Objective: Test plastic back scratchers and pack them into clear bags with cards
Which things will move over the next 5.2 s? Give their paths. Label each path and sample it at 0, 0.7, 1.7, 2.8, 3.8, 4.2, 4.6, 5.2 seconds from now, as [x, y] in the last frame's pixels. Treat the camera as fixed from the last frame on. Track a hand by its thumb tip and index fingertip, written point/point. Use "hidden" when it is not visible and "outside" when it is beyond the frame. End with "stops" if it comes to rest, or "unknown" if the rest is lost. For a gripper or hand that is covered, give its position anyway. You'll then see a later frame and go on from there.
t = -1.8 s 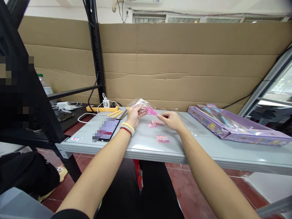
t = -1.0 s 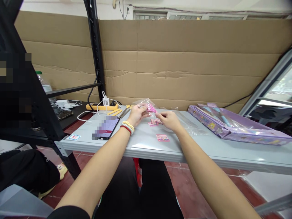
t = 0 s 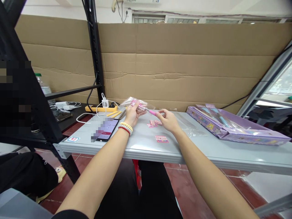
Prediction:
clear plastic bag: [136, 103] [141, 103] [141, 108] [146, 104] [147, 101] [148, 102] [148, 102] [151, 103]
small pink card: [151, 125] [151, 125] [151, 125] [151, 125] [151, 125] [151, 128] [150, 128] [158, 115]
left hand: [140, 100]/[141, 105] [153, 109]/[153, 114] [149, 109]/[148, 115] [157, 118]/[152, 113] [145, 116]/[145, 115] [147, 116]/[146, 115] stops
right hand: [155, 113]/[157, 115] [154, 119]/[154, 113] [154, 123]/[148, 112] [153, 118]/[157, 116] [152, 128]/[153, 124] [153, 130]/[155, 127] [151, 130]/[148, 126] [157, 112]/[158, 117]

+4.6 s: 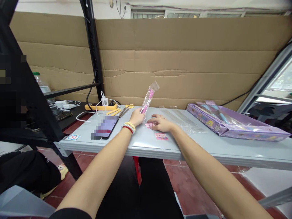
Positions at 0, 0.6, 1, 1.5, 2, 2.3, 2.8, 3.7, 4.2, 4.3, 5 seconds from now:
pink back scratcher: [147, 103] [149, 103] [153, 107] [158, 111] [155, 112] [153, 113] [153, 112] [153, 113] [152, 112] [153, 112] [156, 115]
clear plastic bag: [148, 100] [150, 100] [155, 104] [162, 108] [160, 110] [158, 110] [157, 110] [157, 111] [156, 111] [156, 111] [157, 114]
small pink card: [149, 125] [157, 112] [163, 106] [179, 105] [183, 104] [176, 105] [181, 106] [175, 106] [171, 108] [171, 108] [176, 107]
left hand: [146, 115]/[146, 112] [147, 115]/[147, 112] [149, 119]/[149, 116] [148, 120]/[152, 116] [144, 117]/[148, 114] [143, 117]/[147, 114] [141, 116]/[145, 114] [142, 117]/[145, 115] [141, 117]/[145, 115] [142, 117]/[145, 115] [144, 121]/[148, 120]
right hand: [151, 128]/[147, 123] [156, 109]/[157, 115] [164, 105]/[164, 106] [174, 106]/[176, 107] [182, 105]/[185, 103] [174, 107]/[178, 109] [180, 108]/[178, 108] [172, 108]/[178, 108] [170, 107]/[169, 108] [170, 108]/[170, 108] [172, 105]/[174, 107]

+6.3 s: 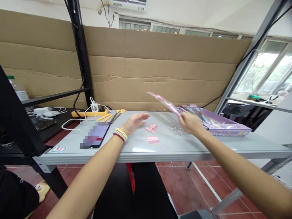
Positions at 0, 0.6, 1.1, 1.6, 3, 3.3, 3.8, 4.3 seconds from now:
pink back scratcher: [168, 105] [209, 116] hidden hidden hidden hidden hidden hidden
clear plastic bag: [166, 103] [208, 115] hidden hidden hidden hidden hidden hidden
yellow back scratcher with telescopic metal rod: [114, 115] [114, 115] [114, 115] hidden [124, 106] [153, 111] [157, 110] [157, 111]
yellow plastic handle: [102, 117] [102, 117] [102, 117] [102, 117] [102, 117] [102, 117] [108, 114] hidden
left hand: [144, 112]/[150, 117] [138, 118]/[139, 120] [136, 123]/[136, 123] [121, 115]/[120, 116] [123, 112]/[121, 112] [144, 119]/[143, 122] [109, 116]/[105, 114] [111, 115]/[108, 113]
right hand: [179, 117]/[180, 121] [216, 120]/[218, 122] [214, 111]/[213, 112] [146, 114]/[146, 115] [145, 119]/[146, 121] [148, 111]/[148, 113] [157, 104]/[155, 109] [155, 106]/[154, 109]

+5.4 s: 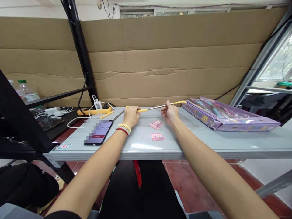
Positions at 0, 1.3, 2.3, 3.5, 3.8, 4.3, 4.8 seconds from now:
yellow back scratcher with telescopic metal rod: [165, 105] [172, 110] [171, 109] [167, 111] [166, 107] [150, 105] [148, 107]
yellow plastic handle: [142, 110] [149, 118] [154, 118] [154, 118] [152, 120] [142, 125] [142, 125]
left hand: [139, 113]/[141, 111] [151, 118]/[148, 122] [157, 117]/[154, 123] [157, 117]/[154, 124] [160, 120]/[157, 125] [153, 126]/[147, 126] [151, 127]/[146, 125]
right hand: [168, 98]/[166, 104] [185, 96]/[183, 107] [182, 97]/[180, 108] [180, 96]/[175, 105] [170, 88]/[172, 103] [141, 87]/[150, 97] [139, 89]/[148, 99]

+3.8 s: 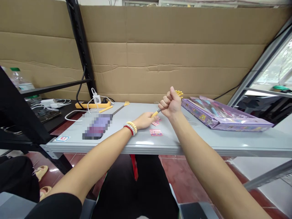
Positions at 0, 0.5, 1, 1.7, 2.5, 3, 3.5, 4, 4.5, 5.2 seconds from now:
yellow back scratcher with telescopic metal rod: [166, 104] [150, 101] [149, 103] [157, 102] [180, 136] [156, 134] [174, 137] [146, 130] [146, 124] [126, 122]
yellow plastic handle: [153, 116] [146, 118] [145, 118] [145, 112] [76, 146] [119, 143] [58, 152] [116, 138] [130, 136] [116, 152]
left hand: [160, 116]/[156, 122] [152, 122]/[146, 121] [150, 122]/[145, 121] [157, 112]/[153, 115] [103, 145]/[104, 143] [138, 142]/[136, 143] [84, 151]/[84, 151] [141, 134]/[136, 136] [140, 134]/[139, 135] [130, 130]/[126, 131]
right hand: [173, 84]/[172, 100] [143, 82]/[151, 93] [141, 83]/[149, 94] [159, 85]/[160, 98] [245, 120]/[250, 121] [179, 121]/[174, 122] [254, 118]/[249, 126] [160, 121]/[155, 123] [172, 113]/[169, 115] [164, 123]/[164, 121]

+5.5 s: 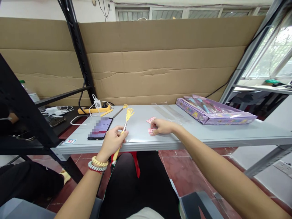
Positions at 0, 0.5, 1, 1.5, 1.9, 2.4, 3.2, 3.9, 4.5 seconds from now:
yellow back scratcher with telescopic metal rod: [126, 124] [128, 118] [129, 104] [128, 102] [125, 100] [129, 101] [136, 102] [159, 100] [150, 110]
yellow plastic handle: [117, 151] [119, 141] [132, 114] [138, 112] [138, 107] [130, 112] [145, 113] [162, 115] [162, 115]
clear plastic bag: hidden hidden [164, 112] [164, 114] [152, 110] [151, 114] [145, 100] [136, 102] [130, 98]
left hand: [129, 131]/[126, 132] [131, 121]/[129, 124] [130, 102]/[132, 104] [132, 102]/[133, 105] [130, 99]/[130, 103] [134, 103]/[131, 106] [140, 109]/[139, 109] [138, 107]/[134, 103] [134, 103]/[133, 103]
right hand: [150, 136]/[153, 132] [149, 127]/[149, 123] [160, 116]/[162, 114] [159, 116]/[164, 116] [154, 118]/[153, 114] [155, 115]/[152, 114] [147, 108]/[149, 110] [159, 98]/[155, 102] [149, 110]/[149, 114]

